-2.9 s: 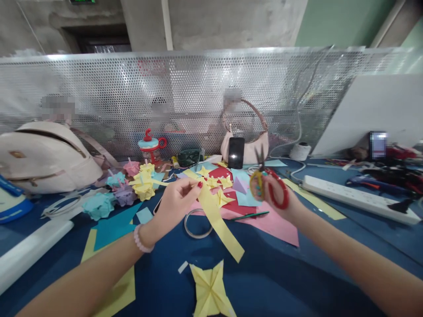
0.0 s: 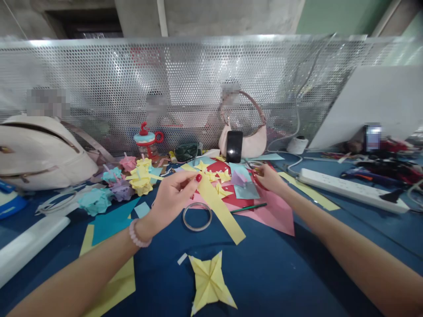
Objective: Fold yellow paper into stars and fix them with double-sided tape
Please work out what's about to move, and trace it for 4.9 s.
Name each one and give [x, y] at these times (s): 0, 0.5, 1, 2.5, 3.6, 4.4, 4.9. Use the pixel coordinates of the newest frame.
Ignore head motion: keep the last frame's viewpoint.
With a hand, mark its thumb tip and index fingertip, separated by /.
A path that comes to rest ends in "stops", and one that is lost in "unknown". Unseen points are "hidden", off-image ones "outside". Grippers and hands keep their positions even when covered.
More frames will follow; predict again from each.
yellow paper strip: [220, 210] [230, 187] [218, 180] hidden [219, 187] [196, 213] [196, 218]
red and yellow scissors: [256, 174] [277, 175] [279, 178] stops
large yellow origami star: [210, 280] [210, 280] [210, 280] [211, 259] [219, 244] stops
left hand: [199, 178]/[202, 183] [196, 174]/[201, 168] [187, 184]/[204, 177] unknown
right hand: [253, 173]/[256, 172] [274, 175]/[280, 175] [262, 173]/[263, 167] [218, 243]/[207, 236] [223, 183]/[206, 187] [215, 230]/[206, 234] [209, 255]/[201, 250]

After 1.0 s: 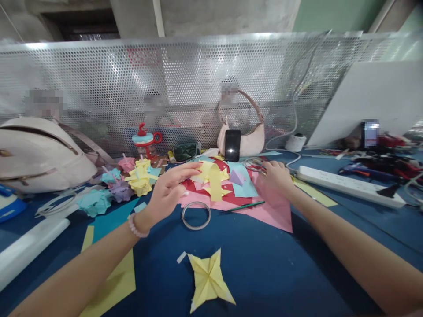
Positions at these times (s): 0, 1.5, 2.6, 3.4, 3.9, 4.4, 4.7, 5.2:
yellow paper strip: [215, 179] hidden [217, 186] [194, 212] [194, 217] [193, 213] [199, 188] [175, 189]
large yellow origami star: [208, 278] [210, 257] [218, 242] stops
right hand: [261, 171]/[261, 166] [217, 241]/[206, 235] [220, 182]/[204, 186] [213, 228]/[204, 232] [208, 253]/[200, 249] [198, 226]/[204, 229] [201, 219]/[205, 219] [212, 199]/[205, 198]

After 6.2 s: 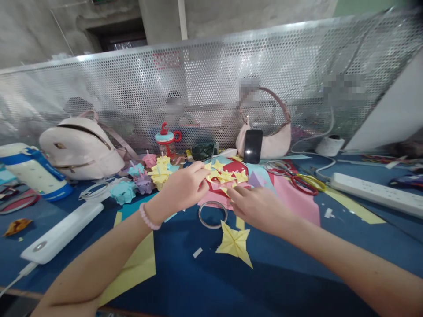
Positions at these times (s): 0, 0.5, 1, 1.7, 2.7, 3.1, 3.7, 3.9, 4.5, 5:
yellow paper strip: [223, 188] [225, 192] [240, 226] [242, 240] [239, 249] stops
left hand: [204, 179]/[210, 176] [208, 189]/[202, 193] [221, 225]/[213, 229] [230, 236]/[222, 240] [227, 226]/[231, 220] [226, 224]/[221, 231] [227, 222]/[223, 230] [228, 221]/[221, 230] [224, 227]/[216, 239] [224, 228]/[215, 239]
right hand: [235, 202]/[230, 194] [248, 189]/[240, 188] [250, 211]/[247, 221] [253, 229]/[238, 225] [245, 227]/[234, 229] [246, 227]/[233, 227] [240, 225]/[233, 228] [241, 224]/[231, 224] [243, 226]/[233, 227] [244, 226]/[232, 227]

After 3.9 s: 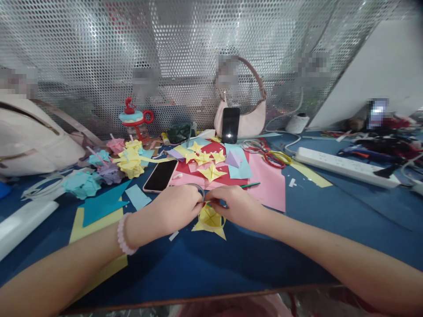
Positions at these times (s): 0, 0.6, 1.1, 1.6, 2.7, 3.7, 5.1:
yellow paper strip: [211, 225] [213, 226] [212, 228] [212, 229] [212, 224] [212, 224] [228, 227]
left hand: [201, 202]/[195, 212] [196, 209]/[189, 222] [197, 211]/[187, 222] [196, 211]/[186, 223] [197, 207]/[187, 221] [199, 215]/[195, 227] [207, 220]/[214, 218]
right hand: [215, 203]/[205, 204] [217, 205]/[207, 207] [218, 205]/[207, 207] [215, 206]/[204, 208] [214, 205]/[204, 206] [213, 205]/[203, 207] [226, 210]/[218, 213]

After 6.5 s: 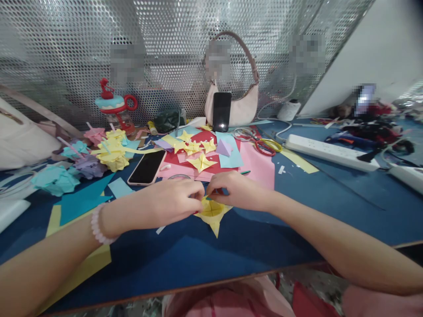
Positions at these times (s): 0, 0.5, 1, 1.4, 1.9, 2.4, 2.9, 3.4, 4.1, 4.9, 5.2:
yellow paper strip: [213, 217] [213, 217] [213, 217] [214, 217] [214, 217] [213, 217] [212, 205] [204, 203] [206, 200] [212, 185] [217, 199]
left hand: [194, 209]/[193, 214] [198, 211]/[200, 218] [197, 211]/[198, 218] [193, 209]/[198, 215] [195, 210]/[197, 215] [195, 210]/[197, 214] [198, 183]/[194, 194] [202, 194]/[195, 202] unknown
right hand: [215, 196]/[208, 200] [215, 197]/[207, 201] [215, 198]/[206, 203] [214, 199]/[206, 203] [215, 198]/[206, 200] [215, 197]/[208, 200] [213, 189]/[208, 191] [215, 190]/[208, 191] [218, 191]/[208, 191] [224, 168]/[221, 171] [216, 181]/[212, 182]

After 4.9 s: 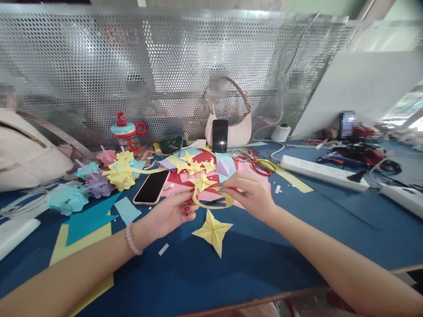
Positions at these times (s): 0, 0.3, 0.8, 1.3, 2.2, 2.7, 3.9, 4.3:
yellow paper strip: [213, 204] [218, 218] [219, 219] [212, 219] [219, 229] [221, 234] [218, 232] [216, 230]
left hand: [197, 191]/[192, 199] [206, 205]/[199, 211] [206, 208]/[197, 215] [204, 207]/[197, 211] [202, 204]/[201, 213] [205, 232]/[210, 230] [202, 235]/[205, 234] [199, 234]/[200, 237]
right hand: [222, 189]/[220, 192] [216, 201]/[213, 202] [217, 201]/[213, 201] [215, 204]/[205, 205] [217, 214]/[214, 218] [216, 219]/[213, 225] [219, 217]/[214, 222] [220, 215]/[210, 220]

